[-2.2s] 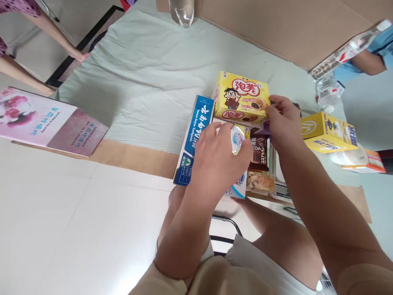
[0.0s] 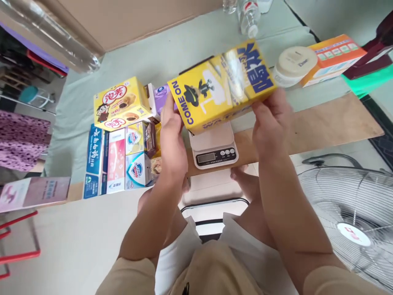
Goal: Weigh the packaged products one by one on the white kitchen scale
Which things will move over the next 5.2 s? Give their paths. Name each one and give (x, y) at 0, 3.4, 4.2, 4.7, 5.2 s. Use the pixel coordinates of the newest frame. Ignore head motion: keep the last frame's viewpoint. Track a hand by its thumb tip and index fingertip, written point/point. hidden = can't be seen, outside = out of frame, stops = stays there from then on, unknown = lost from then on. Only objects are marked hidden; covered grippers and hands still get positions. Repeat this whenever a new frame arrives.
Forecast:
yellow COME ON water box: (221, 86) (68, 168) stops
cream Dove jar: (294, 66) (294, 66) (297, 59) (294, 81) (225, 117)
left hand: (182, 104)/(189, 86) (49, 176)/(74, 167) (297, 75)/(298, 52) (282, 100)/(287, 73) (228, 136)/(217, 95)
right hand: (251, 101)/(253, 94) (251, 110)/(225, 121) (318, 94)/(301, 92) (295, 95)/(298, 91) (224, 116)/(229, 97)

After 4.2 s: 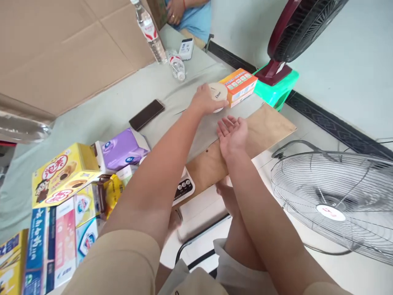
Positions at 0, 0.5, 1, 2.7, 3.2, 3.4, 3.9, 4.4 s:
yellow COME ON water box: (12, 264) (12, 264) (12, 264) (12, 264) (22, 272) (26, 275) (27, 286) (10, 291)
cream Dove jar: (217, 94) (217, 113) (160, 168) hidden outside outside outside outside
left hand: (222, 104)/(215, 89) (218, 127)/(211, 107) (168, 182)/(143, 154) outside unknown
right hand: (240, 117)/(229, 117) (220, 125)/(225, 119) (154, 171)/(157, 150) unknown

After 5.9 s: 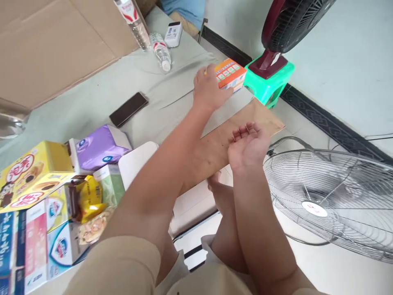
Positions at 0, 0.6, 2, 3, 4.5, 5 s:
orange box: (228, 75) (210, 91) (143, 170) (89, 191) (10, 245) (10, 245)
clear-wrapped pastry: (95, 227) (95, 227) (95, 227) (95, 227) (95, 227) (117, 203)
left hand: (227, 94)/(221, 75) (205, 112)/(189, 96) (146, 219)/(111, 189) (92, 283)/outside outside (51, 276)/(61, 264)
right hand: (253, 125)/(248, 126) (243, 133)/(237, 135) (145, 187)/(143, 163) (79, 252)/(61, 213) (20, 285)/(32, 249) (102, 247)/(98, 230)

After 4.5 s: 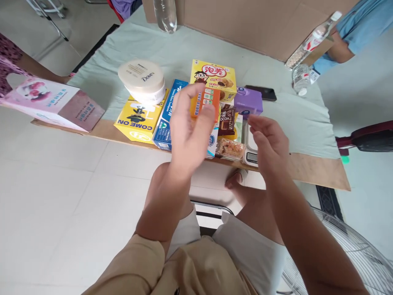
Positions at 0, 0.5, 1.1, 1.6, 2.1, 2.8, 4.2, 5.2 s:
clear-wrapped pastry: (230, 149) (250, 143) (271, 137) (265, 137) (302, 148) (287, 151) (292, 159) (292, 159)
brown cocoa packet: (227, 120) (227, 120) (227, 120) (227, 120) (227, 120) (227, 120) (268, 137) (288, 130)
left hand: (218, 106)/(220, 94) (263, 144)/(265, 142) (276, 150)/(275, 135) (273, 152)/(272, 130) (297, 155)/(297, 137) (292, 141)/(284, 136) (283, 140)/(275, 139) (293, 146)/(284, 141)
right hand: (248, 133)/(246, 120) (237, 153)/(235, 142) (280, 147)/(283, 133) (271, 148)/(276, 135) (299, 152)/(310, 146) (300, 151)/(297, 151) (289, 142)/(286, 141) (296, 136)/(291, 131)

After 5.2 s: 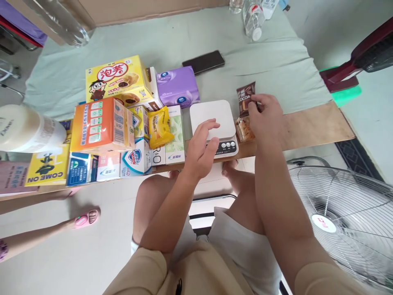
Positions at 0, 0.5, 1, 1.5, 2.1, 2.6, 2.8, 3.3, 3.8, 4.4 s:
brown cocoa packet: (246, 98) (240, 108) (239, 113) (238, 112) (230, 112) (230, 112) (230, 112) (230, 112) hidden hidden
yellow snack packet: (160, 126) (160, 126) (160, 126) (160, 126) (160, 126) (188, 118) (199, 115) (211, 121) (226, 108) (238, 110)
left hand: (217, 137)/(221, 127) (220, 139)/(225, 131) (213, 135)/(224, 131) (209, 135)/(221, 131) (150, 138)/(173, 128) (173, 144)/(181, 124) (190, 139)/(196, 125) (208, 135)/(206, 126) (219, 135)/(222, 122) (211, 127)/(220, 126)
right hand: (251, 106)/(246, 100) (242, 116)/(242, 108) (242, 131)/(244, 117) (238, 128)/(238, 117) (177, 140)/(173, 127) unknown

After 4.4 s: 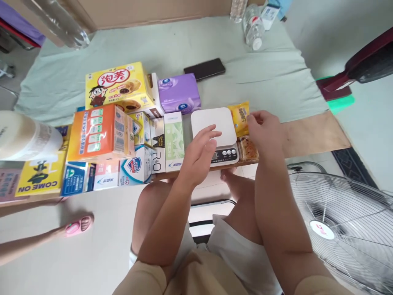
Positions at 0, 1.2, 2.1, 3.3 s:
pale green and white box: (174, 141) (166, 133) (192, 130) hidden
left hand: (216, 136)/(224, 134) (144, 155)/(158, 134) (205, 169)/(202, 132) (231, 188)/(236, 138)
right hand: (248, 118)/(247, 117) (168, 172)/(159, 157) (197, 161)/(194, 145) unknown

